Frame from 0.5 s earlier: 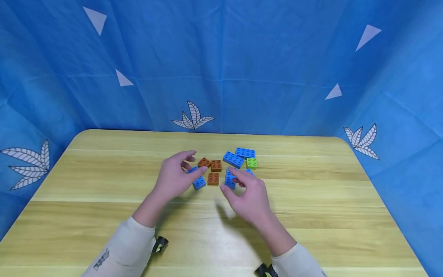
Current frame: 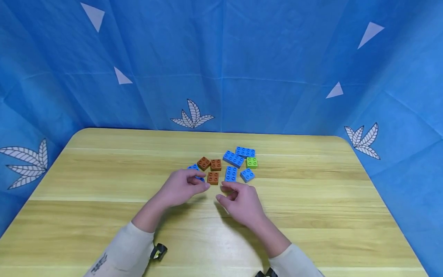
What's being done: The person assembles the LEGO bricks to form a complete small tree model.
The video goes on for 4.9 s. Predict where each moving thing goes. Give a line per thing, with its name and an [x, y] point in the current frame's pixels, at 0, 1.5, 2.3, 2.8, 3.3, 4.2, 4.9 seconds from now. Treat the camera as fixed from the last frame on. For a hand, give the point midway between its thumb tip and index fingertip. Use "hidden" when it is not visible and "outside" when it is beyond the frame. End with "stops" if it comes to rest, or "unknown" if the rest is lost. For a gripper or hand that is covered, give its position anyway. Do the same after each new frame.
brown square brick: [204, 163] [203, 163] [207, 171] [212, 178] stops
long blue brick: [196, 173] [192, 149] stops
left hand: [210, 180] [205, 164] [209, 171] [213, 178] stops
right hand: [220, 189] [216, 180] stops

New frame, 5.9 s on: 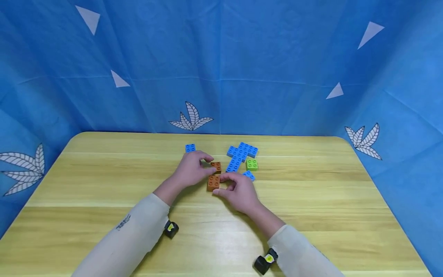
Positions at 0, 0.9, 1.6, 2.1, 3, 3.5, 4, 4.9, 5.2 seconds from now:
brown square brick: [215, 167] [212, 166] [212, 174] stops
left hand: [216, 164] [213, 166] [212, 176] [216, 179] [217, 180] [211, 174] [197, 155] [193, 152] [191, 155]

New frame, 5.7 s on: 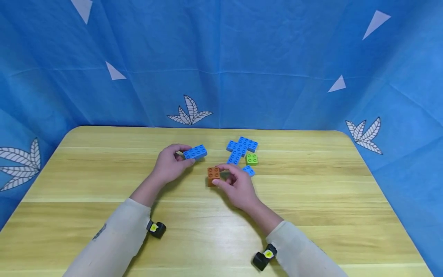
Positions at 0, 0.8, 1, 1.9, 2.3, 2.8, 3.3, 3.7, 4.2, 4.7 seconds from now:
long blue brick: [195, 153] [200, 165] [200, 168] stops
left hand: [195, 154] [199, 165] [199, 167] [202, 169] [203, 168] [206, 169] stops

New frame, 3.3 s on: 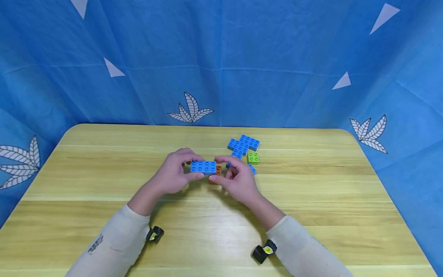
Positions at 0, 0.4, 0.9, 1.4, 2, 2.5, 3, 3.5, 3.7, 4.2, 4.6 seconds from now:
right hand: [215, 169] [214, 169] [215, 171] [214, 169] [219, 164] [242, 151] [237, 153] [236, 154] [236, 156] [236, 154] [239, 156]

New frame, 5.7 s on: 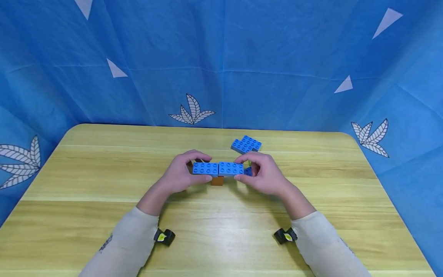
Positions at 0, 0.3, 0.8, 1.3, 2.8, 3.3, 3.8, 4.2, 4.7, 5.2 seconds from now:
left hand: [213, 167] [223, 167] [225, 169] [225, 169] [227, 170] [226, 161] [222, 141] [234, 141] [238, 144] [235, 148]
right hand: [236, 170] [236, 170] [236, 170] [235, 170] [243, 170] stops

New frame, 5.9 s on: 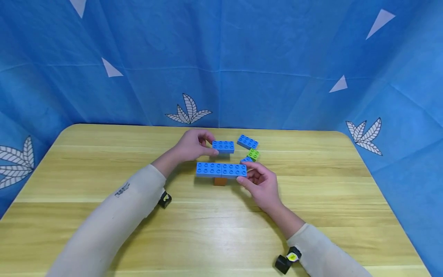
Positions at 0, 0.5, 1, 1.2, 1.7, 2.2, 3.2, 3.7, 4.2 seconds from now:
long blue brick: [223, 146] [220, 147] [218, 158] [216, 161] stops
left hand: [218, 147] [216, 148] [212, 159] [210, 162] stops
right hand: [242, 170] [242, 170] [242, 170] [242, 170] [242, 170] [242, 170] [227, 165] stops

